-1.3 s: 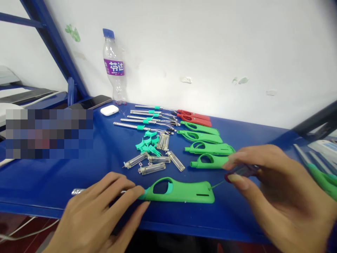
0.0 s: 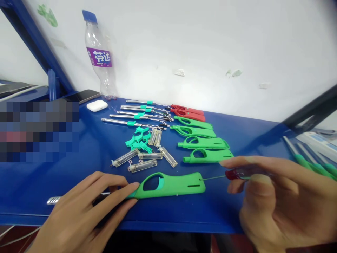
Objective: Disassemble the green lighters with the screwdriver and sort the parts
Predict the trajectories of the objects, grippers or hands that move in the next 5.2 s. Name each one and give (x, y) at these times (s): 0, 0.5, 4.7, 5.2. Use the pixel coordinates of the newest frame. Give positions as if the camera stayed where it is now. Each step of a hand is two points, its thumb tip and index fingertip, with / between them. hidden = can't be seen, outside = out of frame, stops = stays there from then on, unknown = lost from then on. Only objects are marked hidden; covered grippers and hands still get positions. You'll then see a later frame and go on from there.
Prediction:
screwdriver with translucent red-purple handle: (238, 174) (244, 171) (227, 195) (230, 193)
green lighter body: (171, 186) (173, 185) (174, 191) (177, 198)
teal lighter trigger: (161, 183) (162, 182) (151, 195) (152, 196)
metal lighter nozzle with teal collar and wires: (100, 195) (104, 194) (86, 200) (84, 205)
left hand: (127, 196)/(140, 186) (127, 197)/(138, 187) (122, 196)/(133, 185) (116, 203)/(130, 190)
right hand: (251, 168)/(249, 164) (229, 169)/(247, 162) (196, 193)/(194, 192) unknown

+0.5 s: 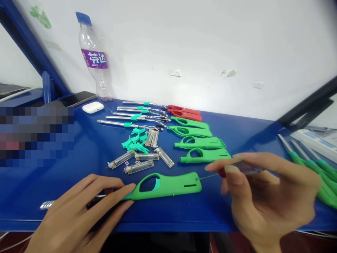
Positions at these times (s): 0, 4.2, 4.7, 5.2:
screwdriver with translucent red-purple handle: (237, 169) (221, 194) (225, 192) (228, 189)
green lighter body: (167, 186) (169, 192) (171, 199) (173, 188)
teal lighter trigger: (157, 183) (146, 197) (147, 198) (156, 188)
metal lighter nozzle with teal collar and wires: (97, 197) (78, 204) (76, 210) (78, 202)
left hand: (123, 199)/(134, 188) (117, 199)/(129, 187) (111, 206)/(126, 193) (113, 195)/(130, 178)
right hand: (223, 168)/(239, 160) (192, 193)/(190, 192) unknown

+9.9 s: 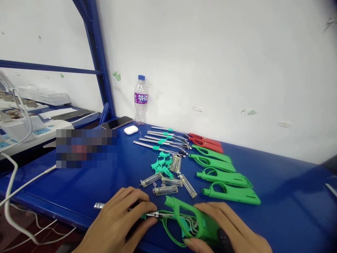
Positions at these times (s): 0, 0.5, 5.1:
screwdriver with translucent red-purple handle: hidden (270, 234) (205, 178)
green lighter body: (185, 229) (197, 230) (193, 221)
green lighter cover half: hidden (240, 210) (280, 233)
teal lighter trigger: (183, 227) (182, 225) (181, 218)
clear lighter fuel tank: hidden (214, 228) (207, 217)

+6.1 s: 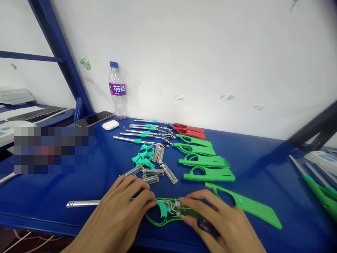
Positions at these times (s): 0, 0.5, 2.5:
green lighter body: (174, 212) (174, 212) (182, 216)
teal lighter trigger: (162, 208) (162, 208) (115, 172)
metal lighter nozzle with teal collar and wires: (99, 203) (99, 203) (110, 200)
left hand: (147, 194)/(155, 205) (147, 199)/(156, 207) (153, 208)/(173, 209)
right hand: (187, 217)/(178, 204) (188, 214)/(178, 200) (211, 215)/(186, 201)

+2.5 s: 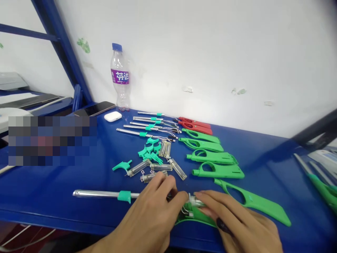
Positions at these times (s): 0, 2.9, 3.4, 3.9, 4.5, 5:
screwdriver with translucent red-purple handle: (223, 225) hidden hidden (223, 232) stops
green lighter body: (194, 212) (189, 209) stops
clear lighter fuel tank: (196, 201) (201, 188) stops
metal lighter nozzle with teal collar and wires: (118, 195) (131, 195) (126, 196) (124, 198) stops
left hand: (164, 204)/(184, 205) (152, 200)/(160, 192) (150, 199)/(158, 196) (147, 198)/(158, 194) (146, 198)/(157, 190) (146, 199)/(156, 200)

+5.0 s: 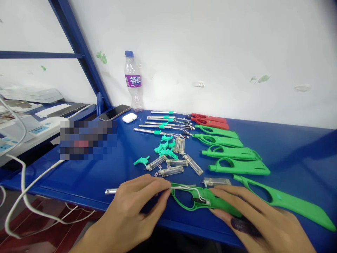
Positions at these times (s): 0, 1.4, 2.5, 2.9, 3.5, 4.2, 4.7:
screwdriver with translucent red-purple handle: (243, 226) (243, 233) stops
left hand: (164, 189)/(174, 190) (164, 192)/(177, 186) (158, 188)/(173, 186) (163, 191)/(174, 186) (164, 191)/(173, 186) (163, 190)/(174, 186) (158, 189)/(175, 188)
right hand: (223, 210)/(210, 192) (223, 220)/(214, 208) (223, 215)/(215, 206) (222, 214)/(214, 206) (221, 214)/(214, 204) stops

